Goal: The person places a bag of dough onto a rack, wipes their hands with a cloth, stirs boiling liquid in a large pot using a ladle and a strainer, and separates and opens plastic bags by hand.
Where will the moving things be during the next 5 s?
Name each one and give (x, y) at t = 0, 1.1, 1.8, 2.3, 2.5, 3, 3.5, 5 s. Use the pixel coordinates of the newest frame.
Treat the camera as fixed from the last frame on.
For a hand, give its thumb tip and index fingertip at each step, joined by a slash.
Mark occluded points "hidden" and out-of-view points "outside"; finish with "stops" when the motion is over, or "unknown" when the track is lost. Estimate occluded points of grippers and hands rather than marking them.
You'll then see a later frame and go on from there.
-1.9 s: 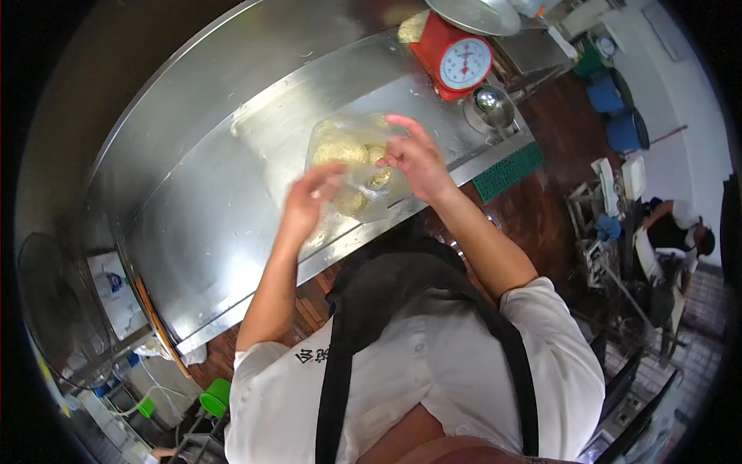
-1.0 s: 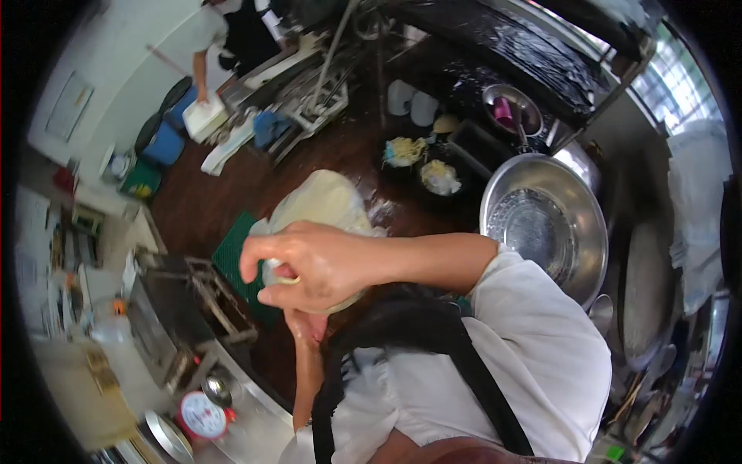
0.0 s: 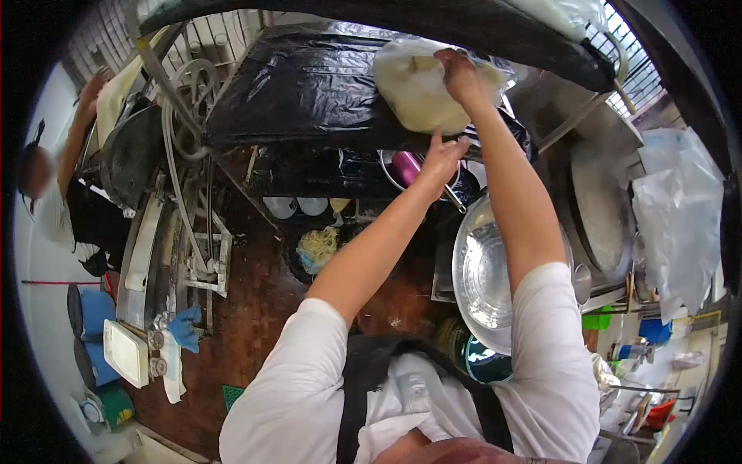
clear bag of yellow dough: (431, 86) (418, 97) (415, 84) (414, 117) (414, 117) hidden hidden hidden
left hand: (468, 139)/(446, 134) (425, 55)/(423, 38) (436, 136)/(415, 100) (281, 414)/(257, 412) outside outside outside unknown
right hand: (443, 58)/(439, 55) (432, 51)/(434, 41) (427, 64)/(429, 53) (274, 341)/(264, 336) outside outside outside unknown

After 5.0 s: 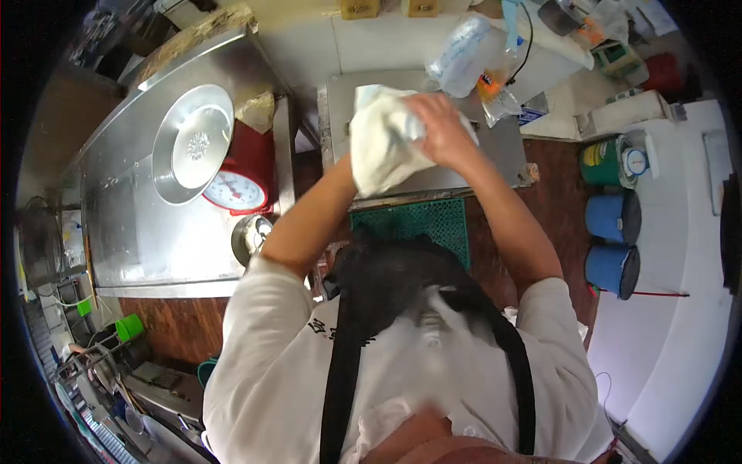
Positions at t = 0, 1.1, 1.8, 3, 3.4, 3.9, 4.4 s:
white cloth: (387, 137) (560, 152) (531, 138) (628, 187) stops
steel mixer lid with handle: (388, 128) (388, 128) (388, 128) (435, 99) (440, 86) (424, 132) (448, 135)
whitish plastic bag with blue print: (460, 56) (460, 56) (460, 56) (627, 100) (635, 158) (591, 144) (470, 135)
left hand: (425, 150)/(415, 115) (571, 196)/(583, 173) (451, 143)/(449, 154) (420, 111)/(416, 105) (438, 84)/(432, 83) (417, 181)/(423, 187) (444, 168)/(415, 141)
right hand: (415, 134)/(406, 102) (431, 121)/(425, 120) (529, 131)/(541, 120) (670, 111)/(677, 105) (667, 153)/(672, 154) (639, 132)/(645, 131) (488, 118)/(490, 93)

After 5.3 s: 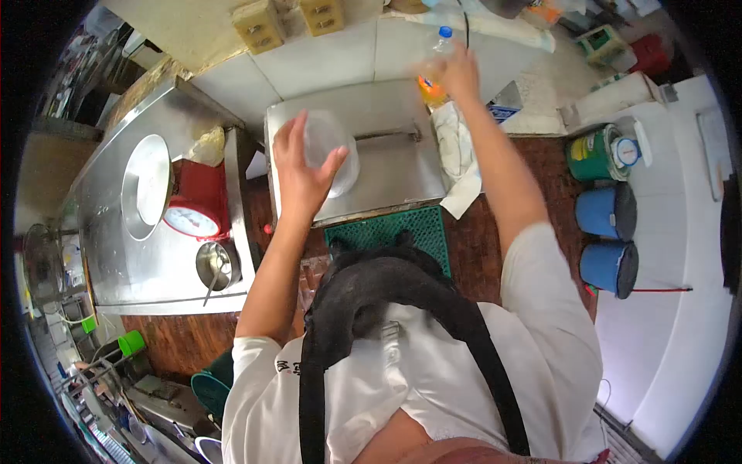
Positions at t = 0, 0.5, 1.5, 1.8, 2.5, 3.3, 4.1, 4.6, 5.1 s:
whitish plastic bag with blue print: (327, 151) (314, 160) (318, 160) (329, 157) (329, 157) (364, 157) (451, 135) (420, 68) (409, 73)
orange drink bottle with blue cap: (435, 72) (440, 76) (409, 147) (411, 147) (426, 135) (377, 94) (377, 94) (377, 94) (369, 108)
left hand: (325, 142)/(302, 113) (292, 139)/(279, 120) (243, 158)/(239, 162) (240, 142)/(228, 135) (307, 185)/(264, 161) (360, 132)/(346, 128) (477, 122)/(465, 101) (433, 41)/(422, 13) (343, 73)/(330, 77)
right hand: (439, 58)/(453, 43) (442, 51)/(453, 41) (411, 126)/(425, 110) (415, 128)/(428, 110) (440, 101)/(451, 94) (411, 123)/(420, 96) (444, 156)/(457, 131) (424, 102)/(433, 82) (467, 158)/(472, 142)

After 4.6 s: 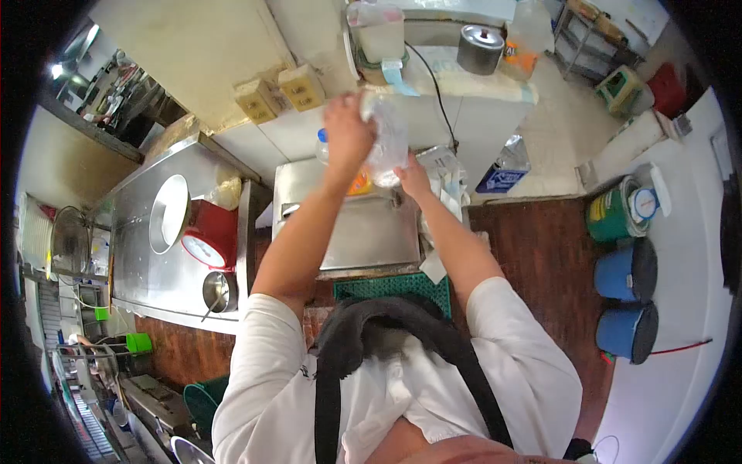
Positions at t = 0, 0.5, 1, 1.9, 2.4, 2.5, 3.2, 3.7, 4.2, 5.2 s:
orange drink bottle with blue cap: (348, 171) (304, 182) (310, 227) stops
steel ladle scoop: hidden hidden hidden (164, 437) (164, 437) (164, 437) (159, 435) (141, 417) (142, 418) (155, 427)
mesh strainer with wooden handle: hidden hidden hidden hidden (92, 392) (92, 392) (92, 392) (93, 399) (91, 409) (102, 429)
left hand: (374, 116)/(361, 91) (278, 158)/(273, 160) (236, 249)/(229, 238) (152, 379)/(149, 373) (152, 392)/(153, 394) (148, 395)/(152, 397) (150, 417)/(151, 418) (133, 400)/(134, 401) (134, 400)/(135, 400) (146, 414)/(149, 409)
right hand: (396, 171)/(407, 150) (429, 225)/(435, 208) (317, 278)/(314, 264) (157, 358)/(157, 357) (113, 374)/(112, 374) (113, 375)/(113, 375) (111, 367)/(110, 367) (118, 386)/(115, 385) (111, 402)/(112, 402) (115, 403)/(118, 407)

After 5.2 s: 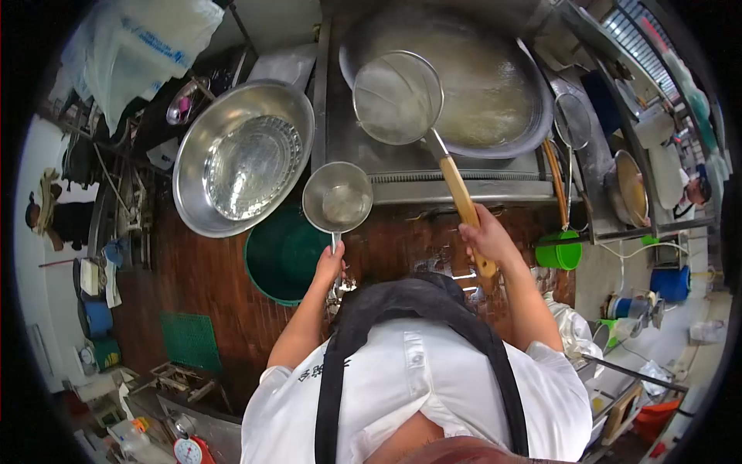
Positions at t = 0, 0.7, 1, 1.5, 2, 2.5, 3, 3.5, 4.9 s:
steel ladle scoop: (337, 198) (337, 188) (354, 183) (360, 186) (361, 179) (360, 190) stops
mesh strainer with wooden handle: (399, 99) (507, 21) (526, 30) (478, 48) (473, 72) (409, 121) (383, 141) (552, 63) (406, 121)
left hand: (341, 240)/(340, 253) (351, 226)/(353, 239) (369, 225)/(367, 238) (379, 225)/(379, 238) (374, 218)/(368, 230) (362, 232)/(355, 245) (371, 234)/(362, 244) (379, 229)/(374, 243) (365, 233)/(371, 244)
right hand: (463, 229)/(464, 210) (523, 132)/(529, 122) (538, 85)/(541, 85) (502, 102)/(502, 101) (497, 156)/(496, 153) (474, 237)/(480, 218) (472, 231)/(468, 212) (554, 120)/(556, 120) (484, 235)/(487, 214)

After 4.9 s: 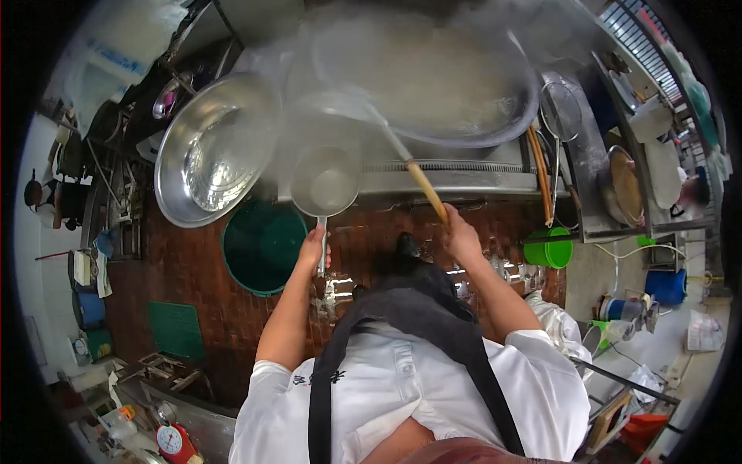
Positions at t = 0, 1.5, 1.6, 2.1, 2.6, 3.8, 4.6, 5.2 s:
steel ladle scoop: (323, 182) (323, 163) (320, 174) (312, 210) (337, 222) (248, 266) (251, 235) (255, 135)
mesh strainer with wooden handle: (348, 107) (406, 66) (399, 74) (364, 119) (532, 57) (549, 103) stops
left hand: (320, 224)/(328, 235) (343, 204)/(340, 207) (340, 216)/(336, 218) (339, 253)/(333, 254) (363, 258)/(360, 269) (273, 278)/(264, 284) (269, 273)/(263, 271) (261, 181)/(254, 179)
right hand: (445, 227)/(448, 205) (458, 137)/(462, 139) (454, 150)/(456, 150) (441, 241)/(444, 229) (529, 197)/(535, 184) (482, 219)/(482, 202) (348, 214)/(346, 206) (293, 142)/(293, 141)

